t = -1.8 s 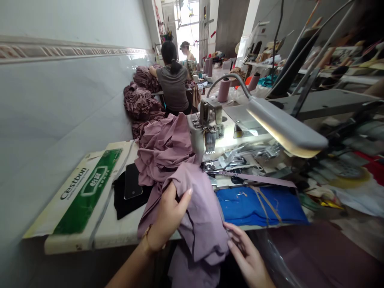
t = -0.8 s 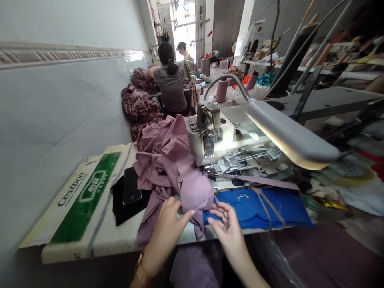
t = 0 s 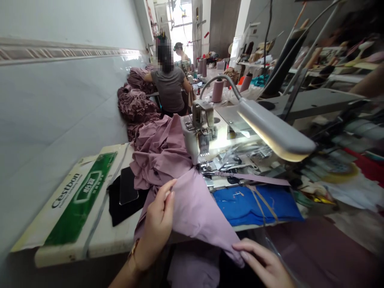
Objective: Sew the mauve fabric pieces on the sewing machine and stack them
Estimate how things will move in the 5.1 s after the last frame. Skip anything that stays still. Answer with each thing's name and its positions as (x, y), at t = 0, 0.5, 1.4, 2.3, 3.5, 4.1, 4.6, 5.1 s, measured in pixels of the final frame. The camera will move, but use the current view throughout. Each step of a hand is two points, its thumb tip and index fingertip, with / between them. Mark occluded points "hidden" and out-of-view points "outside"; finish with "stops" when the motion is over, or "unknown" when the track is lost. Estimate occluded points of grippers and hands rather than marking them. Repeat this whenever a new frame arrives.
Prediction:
mauve fabric piece: (189, 204) (183, 188) (169, 160) (189, 213) (183, 207) (186, 229) (189, 221) (192, 209)
left hand: (173, 194)/(174, 182) (170, 156)/(175, 149) (156, 118)/(161, 117) (194, 198)/(208, 189) unknown
right hand: (242, 251)/(234, 246) (222, 217)/(218, 214) (207, 186)/(201, 177) (208, 224)/(201, 216) (208, 222)/(201, 229) outside/(214, 286) (227, 278)/(217, 265) (222, 246)/(226, 251)

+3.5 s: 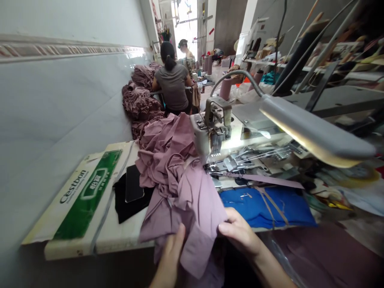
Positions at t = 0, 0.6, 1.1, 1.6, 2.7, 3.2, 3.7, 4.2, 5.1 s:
mauve fabric piece: (191, 208) (195, 248) (200, 230) (210, 213) (187, 176) (190, 179) (188, 176) (178, 170) (170, 164)
right hand: (218, 225)/(210, 231) outside (236, 283)/(224, 268) (231, 249)/(234, 254) (217, 199)/(216, 196) (202, 221)/(201, 220) (221, 215)/(218, 216) (215, 191)/(209, 185) (220, 262)/(210, 250)

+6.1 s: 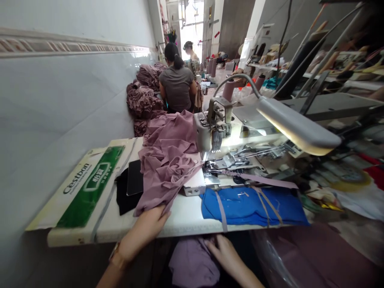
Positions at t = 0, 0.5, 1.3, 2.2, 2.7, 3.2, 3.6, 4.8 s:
mauve fabric piece: (194, 262) (210, 265) (203, 249) (203, 235) (205, 237) (206, 230) (209, 220) (206, 228)
left hand: (169, 211)/(169, 213) (217, 269)/(216, 239) (206, 197)/(210, 198) (200, 188)/(212, 181) (201, 186)/(212, 179) (201, 180)/(211, 174) (200, 186)/(204, 186) (197, 227)/(193, 213)
right hand: (210, 243)/(208, 245) (226, 245)/(220, 249) (214, 204)/(211, 197) (215, 232)/(212, 237) (213, 206)/(210, 193) (221, 220)/(218, 214) (222, 221)/(220, 217) unknown

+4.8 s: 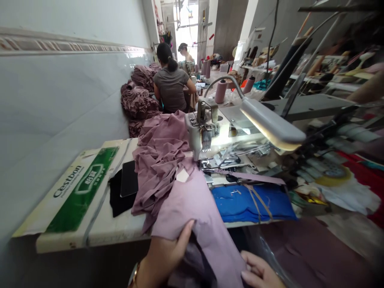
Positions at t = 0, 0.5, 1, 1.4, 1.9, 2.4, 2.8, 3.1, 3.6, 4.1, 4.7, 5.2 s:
mauve fabric piece: (195, 224) (197, 206) (193, 200) (187, 186) (190, 192) (184, 182) (177, 168) (174, 157) (166, 203) (186, 220) (191, 201) (186, 186)
left hand: (190, 225)/(187, 211) (189, 179)/(188, 179) (184, 154)/(184, 155) (182, 156)/(179, 156) (176, 193)/(171, 203) (176, 157)/(178, 161) (174, 132)/(178, 134) (172, 118)/(174, 120) (137, 207)/(142, 199) (197, 193)/(208, 186) (195, 180)/(203, 174) (183, 196)/(183, 202)

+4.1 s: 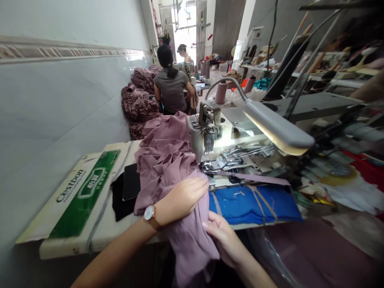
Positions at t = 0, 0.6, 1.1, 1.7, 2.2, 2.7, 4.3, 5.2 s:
mauve fabric piece: (189, 224) (193, 204) (188, 188) (191, 205) (200, 214) (192, 230) (186, 219) (200, 212)
left hand: (199, 195)/(210, 188) (197, 182)/(205, 176) (185, 199)/(186, 205) (171, 196)/(172, 203) (167, 193)/(169, 200) unknown
right hand: (203, 221)/(194, 212) (212, 210)/(209, 210) (207, 201)/(205, 200) (211, 246)/(200, 235) (234, 282)/(215, 253) (220, 279)/(205, 257) (209, 257)/(198, 240) (242, 259)/(240, 265)

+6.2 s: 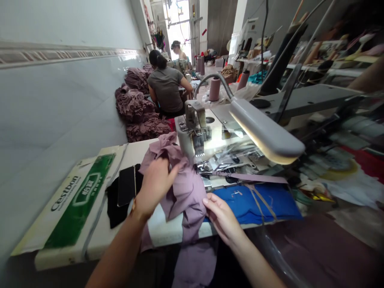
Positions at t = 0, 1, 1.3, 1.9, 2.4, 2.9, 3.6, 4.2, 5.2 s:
mauve fabric piece: (183, 188) (189, 212) (187, 199) (180, 175) (176, 176) (173, 175) (177, 184) (156, 163) (163, 180)
mauve fabric piece: (196, 266) (196, 266) (196, 266) (196, 266) (196, 266) (196, 266) (196, 266) (196, 266) (196, 275)
left hand: (180, 167)/(174, 173) (172, 198)/(173, 205) (169, 175)/(173, 173) (168, 136)/(171, 137) (193, 196)/(201, 190) (178, 178)/(184, 171) (175, 245)/(174, 254) (143, 196)/(149, 192) (184, 262)/(191, 241)

